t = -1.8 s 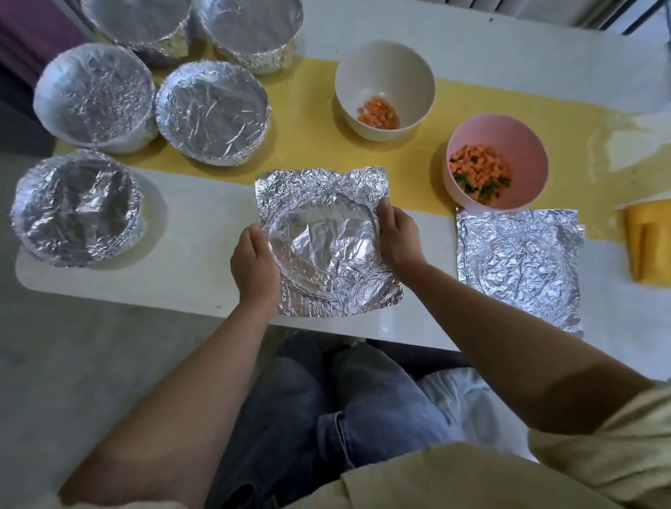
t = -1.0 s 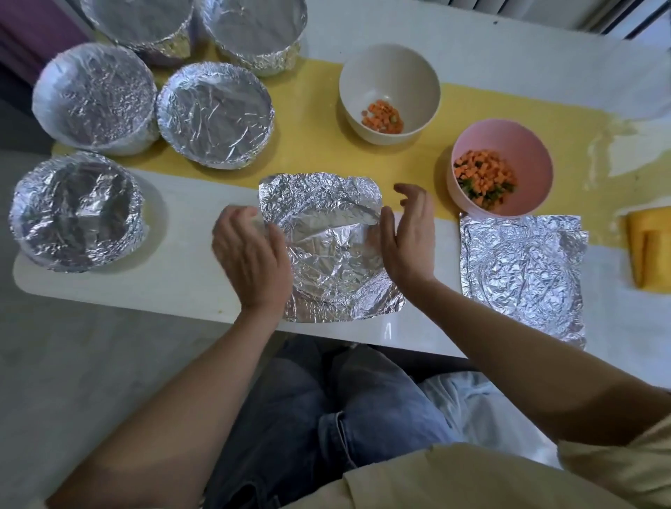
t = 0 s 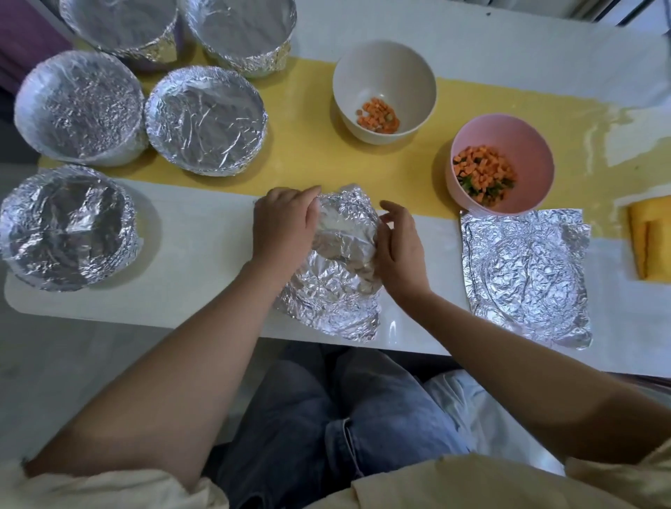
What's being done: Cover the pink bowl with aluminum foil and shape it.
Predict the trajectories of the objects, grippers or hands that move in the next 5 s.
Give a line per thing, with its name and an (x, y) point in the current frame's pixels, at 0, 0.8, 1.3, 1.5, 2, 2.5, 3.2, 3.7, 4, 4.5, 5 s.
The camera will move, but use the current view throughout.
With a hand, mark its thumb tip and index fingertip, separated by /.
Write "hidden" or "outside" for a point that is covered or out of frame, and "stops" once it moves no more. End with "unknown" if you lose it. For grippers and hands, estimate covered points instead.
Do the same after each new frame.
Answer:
bowl covered with aluminum foil: (331, 258) (327, 260) (335, 251) (345, 237) (336, 236) (338, 232) (346, 232) (346, 229) (348, 226) stops
left hand: (311, 195)/(313, 183) (283, 246)/(275, 222) (294, 202)/(314, 214) (304, 211)/(290, 200) (293, 228)/(279, 207) (285, 213)/(302, 213) (283, 253)/(286, 284) (319, 265)/(317, 298) (311, 263)/(311, 290) (315, 261)/(321, 291) (309, 261)/(315, 274)
right hand: (383, 224)/(381, 208) (346, 207)/(339, 191) (388, 211)/(375, 225) (403, 234)/(389, 235) (366, 195)/(362, 179) (378, 190)/(365, 209) (342, 293)/(348, 272) (345, 284)/(356, 287) (342, 280)/(353, 288) (336, 277)/(342, 288) (330, 278)/(341, 286)

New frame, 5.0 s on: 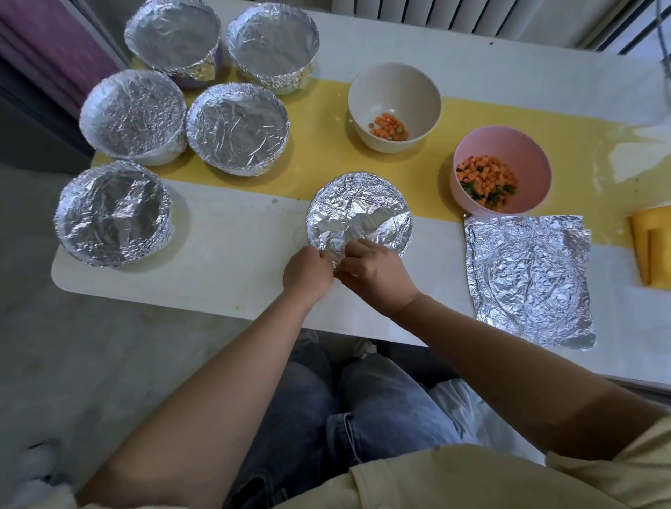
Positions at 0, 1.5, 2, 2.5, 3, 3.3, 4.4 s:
left hand: (321, 252)/(326, 266) (328, 246)/(335, 271) (327, 253)/(331, 268) (328, 251)/(338, 269) (332, 255)/(347, 264) (320, 244)/(330, 264) (319, 245)/(323, 259)
right hand: (339, 266)/(349, 275) (352, 264)/(355, 270) (345, 271)/(350, 264) (353, 257)/(359, 268) (344, 256)/(354, 266) (353, 268)/(360, 259) (362, 265)/(361, 259)

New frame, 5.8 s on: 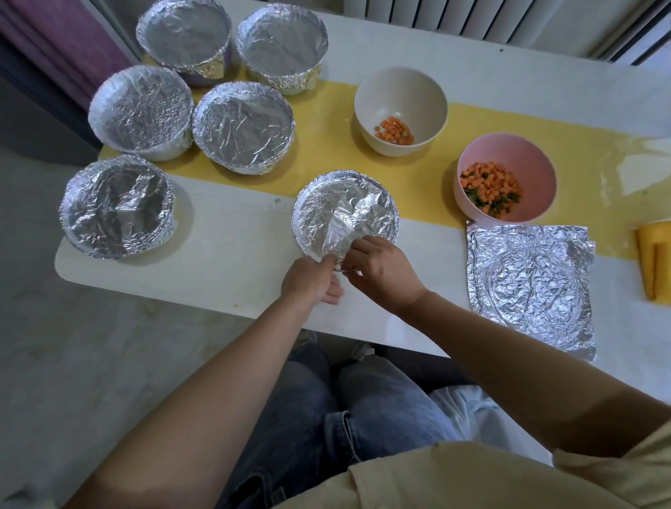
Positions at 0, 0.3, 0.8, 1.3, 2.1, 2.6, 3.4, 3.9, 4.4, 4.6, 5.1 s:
bowl covered with aluminum foil: (345, 218) (347, 217) (342, 218) (344, 213) (342, 215) (344, 214) (337, 217) (335, 216) (330, 216) (332, 218) (331, 223)
left hand: (332, 254)/(337, 283) (326, 256)/(336, 273) (316, 248)/(324, 267) (321, 252)/(331, 266) (316, 253)/(326, 267) (314, 258)/(329, 269) (305, 247)/(316, 266) (311, 257)/(325, 272) (311, 250)/(322, 273) (306, 258)/(316, 269) (303, 249)/(312, 269)
right hand: (354, 264)/(356, 270) (348, 262)/(350, 269) (358, 264)/(362, 263) (350, 262)/(351, 267) (354, 259)/(356, 263) (343, 263)/(345, 267) (350, 262)/(349, 266) (328, 266)/(336, 266) (337, 263)/(339, 268) (332, 265)/(336, 270) (339, 269)/(347, 270)

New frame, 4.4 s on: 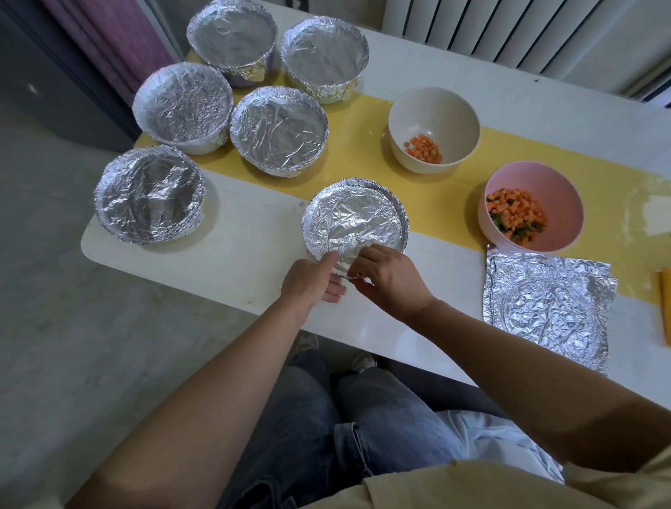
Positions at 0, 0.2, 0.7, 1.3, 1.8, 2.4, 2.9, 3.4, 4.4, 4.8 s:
bowl covered with aluminum foil: (354, 226) (356, 227) (355, 232) (355, 228) (356, 230) (357, 228) (356, 229) (359, 232) (368, 219) (364, 221)
left hand: (332, 256)/(340, 281) (326, 264)/(334, 276) (324, 255)/(330, 275) (335, 264)/(346, 283) (331, 255)/(341, 284) (329, 266)/(346, 287) (315, 253)/(320, 252) (307, 236)/(316, 251) (339, 232)/(340, 259) (326, 248)/(333, 262)
right hand: (357, 272)/(358, 278) (352, 274)/(355, 279) (358, 278)/(365, 280) (348, 278)/(357, 277) (361, 280)/(372, 280) (351, 276)/(365, 280) (364, 272)/(365, 278) (365, 279)/(365, 283) (350, 266)/(349, 270) (358, 277)/(358, 267)

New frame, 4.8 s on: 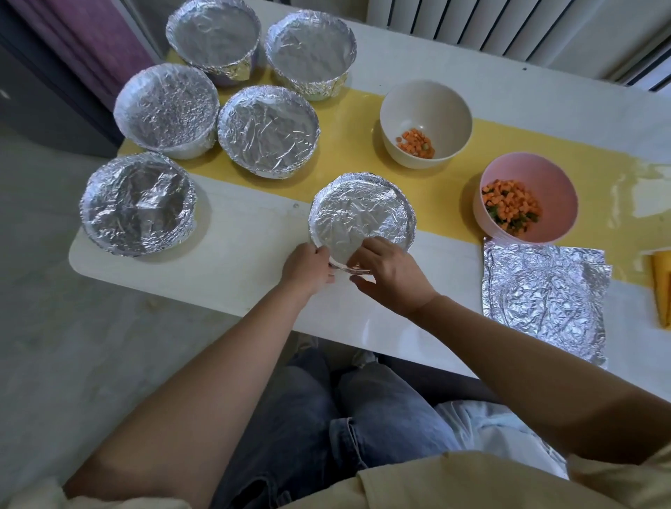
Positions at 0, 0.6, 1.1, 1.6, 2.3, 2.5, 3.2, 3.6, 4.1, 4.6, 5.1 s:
bowl covered with aluminum foil: (361, 220) (363, 223) (355, 225) (356, 225) (356, 223) (356, 223) (351, 229) stops
left hand: (324, 250)/(331, 263) (331, 257)/(340, 273) (318, 249)/(328, 273) (333, 267)/(341, 284) (332, 264)/(342, 280) (333, 265)/(344, 281) (325, 268)/(331, 282) (330, 267)/(342, 287) (329, 257)/(336, 284) (327, 264)/(335, 278) (326, 257)/(329, 279)

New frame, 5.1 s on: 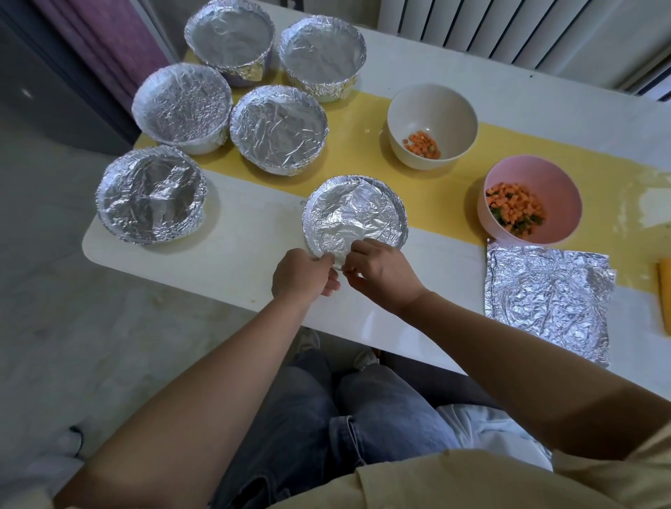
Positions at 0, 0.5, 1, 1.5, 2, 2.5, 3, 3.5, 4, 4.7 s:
left hand: (330, 252)/(332, 274) (322, 250)/(329, 269) (322, 247)/(329, 269) (323, 251)/(334, 269) (299, 201)/(312, 211) (302, 196)/(315, 211) (306, 190)/(315, 206) (309, 193)/(313, 212) (312, 186)/(311, 208) (319, 181)/(334, 181)
right hand: (354, 267)/(356, 274) (348, 278)/(349, 266) (357, 265)/(355, 268) (341, 266)/(347, 265) (390, 186)/(387, 188) (382, 190)/(372, 191) (371, 178)/(358, 188) (370, 179)/(366, 202) (363, 177)/(354, 175) (393, 198)/(379, 196)

